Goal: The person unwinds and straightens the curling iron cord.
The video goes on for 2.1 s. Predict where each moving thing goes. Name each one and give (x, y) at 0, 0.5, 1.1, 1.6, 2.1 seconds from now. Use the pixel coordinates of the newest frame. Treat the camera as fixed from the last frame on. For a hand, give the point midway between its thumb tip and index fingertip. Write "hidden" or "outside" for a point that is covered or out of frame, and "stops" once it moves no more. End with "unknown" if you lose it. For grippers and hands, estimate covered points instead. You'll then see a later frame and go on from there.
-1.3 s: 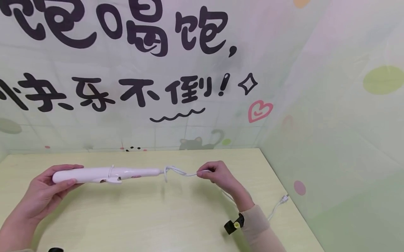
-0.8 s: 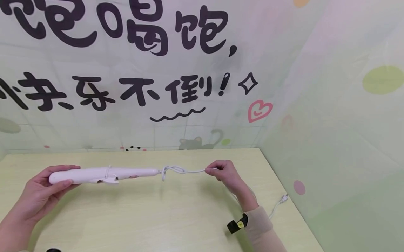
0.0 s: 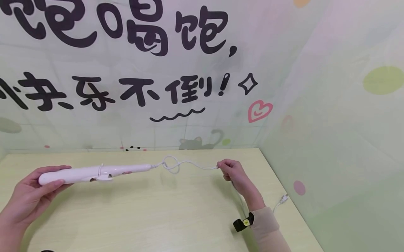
white power cord with plug: (239, 196) (232, 194) (215, 198) (197, 201) (209, 195)
right hand: (212, 166) (204, 176) (183, 172) (172, 177) (180, 176)

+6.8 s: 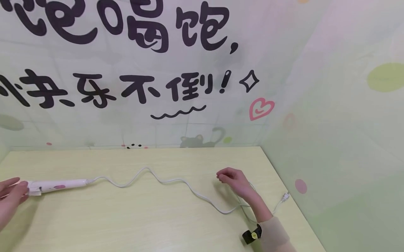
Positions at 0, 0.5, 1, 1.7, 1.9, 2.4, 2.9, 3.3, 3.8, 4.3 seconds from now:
right hand: (214, 175) (230, 183) (240, 193) (247, 200) (247, 207) (247, 221) (247, 212) (247, 200) (247, 190) (252, 182)

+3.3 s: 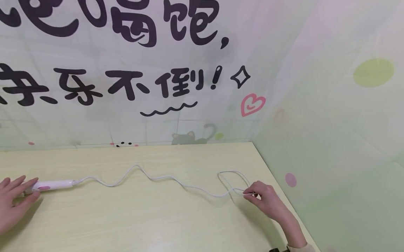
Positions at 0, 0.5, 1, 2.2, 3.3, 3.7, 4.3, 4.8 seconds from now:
white power cord with plug: (182, 185) (182, 184) (182, 183) (182, 176) stops
right hand: (239, 196) (239, 186) (243, 179) (262, 159) (245, 170) (234, 183) (219, 207) (219, 218)

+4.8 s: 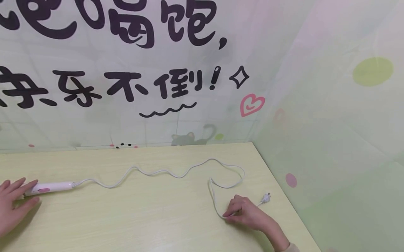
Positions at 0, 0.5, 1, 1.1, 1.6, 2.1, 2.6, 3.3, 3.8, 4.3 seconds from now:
right hand: (219, 219) (220, 219) (222, 215) (223, 215) (223, 217) (229, 222) (240, 223) (252, 213) (258, 203) (262, 194)

